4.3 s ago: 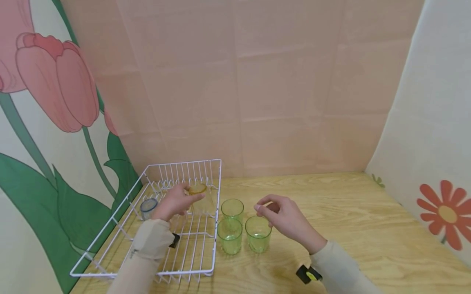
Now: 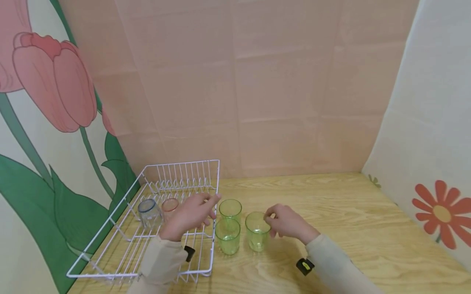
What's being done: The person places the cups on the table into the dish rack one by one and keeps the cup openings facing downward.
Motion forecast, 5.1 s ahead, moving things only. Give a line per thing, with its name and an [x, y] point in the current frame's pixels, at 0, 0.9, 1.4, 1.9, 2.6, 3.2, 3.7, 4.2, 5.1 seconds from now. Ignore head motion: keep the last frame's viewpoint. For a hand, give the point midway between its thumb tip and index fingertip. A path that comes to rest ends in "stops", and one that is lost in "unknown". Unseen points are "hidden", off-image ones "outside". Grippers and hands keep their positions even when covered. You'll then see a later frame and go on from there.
green transparent cup: [258, 230] [253, 208] [250, 205] [251, 207] [253, 212] [250, 211] stops
left hand: [233, 199] [248, 196] [253, 197] [255, 202] [256, 205] [251, 201] [251, 202] [253, 205] [251, 198]
right hand: [277, 219] [275, 203] [272, 201] [270, 195] [271, 200] [270, 203] [268, 204] [268, 201] [264, 204]

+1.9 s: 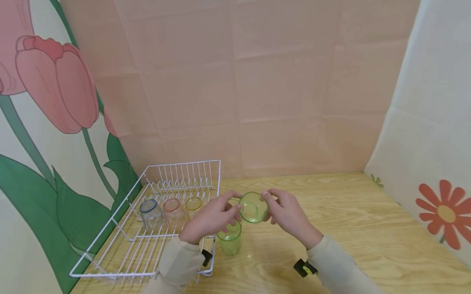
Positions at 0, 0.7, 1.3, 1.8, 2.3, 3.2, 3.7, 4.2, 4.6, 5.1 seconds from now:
green transparent cup: [252, 207] [254, 213] [251, 211] [250, 209] [249, 207] [249, 210] [248, 211] [247, 213] [245, 213] [231, 211]
left hand: [256, 202] [258, 205] [252, 201] [253, 202] [254, 205] [252, 198] [252, 201] [254, 201] [255, 204] [241, 199]
right hand: [272, 195] [273, 200] [271, 203] [269, 205] [269, 201] [265, 204] [263, 207] [261, 212] [259, 215] [261, 211]

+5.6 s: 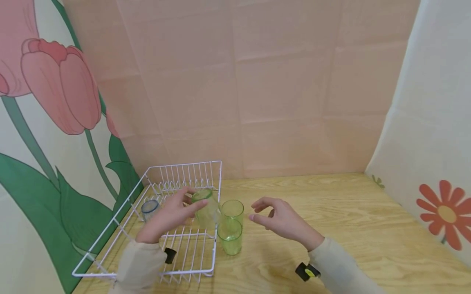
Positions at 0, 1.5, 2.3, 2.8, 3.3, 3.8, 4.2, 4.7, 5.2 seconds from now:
green transparent cup: [207, 208] [151, 229] [146, 235] stops
green transparent cup: [230, 237] [230, 237] [230, 237] [230, 237] [230, 237] [230, 237] [232, 235] [241, 233] [249, 219]
left hand: [215, 196] [156, 226] [152, 231] [152, 227] [185, 206] [214, 207] [222, 208] [228, 210] [234, 208]
right hand: [262, 212] [264, 213] [263, 215] [264, 217] [257, 221] [251, 225] [254, 228] [262, 225] [270, 212]

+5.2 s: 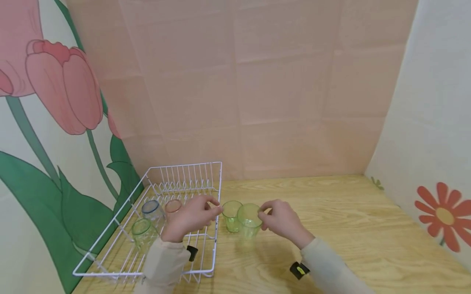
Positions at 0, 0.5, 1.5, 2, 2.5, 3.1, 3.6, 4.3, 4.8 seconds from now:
green transparent cup: [249, 220] [249, 213] [249, 209] [249, 211] stops
left hand: [234, 209] [244, 202] [251, 203] [251, 205] [252, 210] [250, 203] [250, 203] [251, 207] [253, 209]
right hand: [270, 213] [271, 208] [271, 206] [271, 199] [271, 204] [269, 208] [266, 212] [265, 204] [262, 209]

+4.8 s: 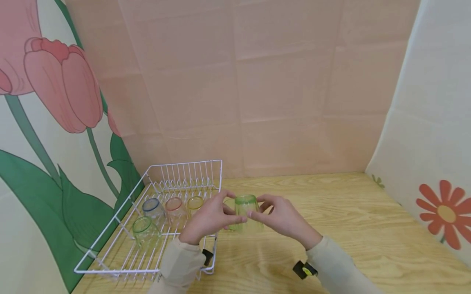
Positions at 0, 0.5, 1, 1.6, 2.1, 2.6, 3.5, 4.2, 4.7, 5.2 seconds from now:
green transparent cup: [248, 213] [249, 215] [246, 217] [233, 213] [198, 204] [173, 216] [172, 231] stops
left hand: [253, 207] [254, 205] [258, 210] [243, 204] [206, 193] [180, 207] [178, 228] [178, 230] [178, 230] [202, 206]

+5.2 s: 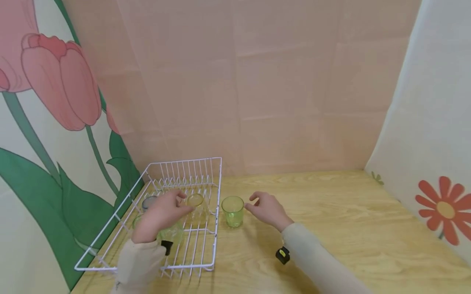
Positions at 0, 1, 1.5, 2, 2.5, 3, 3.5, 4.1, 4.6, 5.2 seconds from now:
green transparent cup: [233, 212] [241, 211] [248, 199] [250, 199] [252, 202] stops
left hand: [202, 203] [233, 200] [242, 194] [253, 194] [254, 197] [256, 201] [256, 191] stops
right hand: [260, 203] [261, 206] [268, 199] [270, 198] [273, 191] [273, 195] [272, 197] [269, 199] [268, 197] [267, 201]

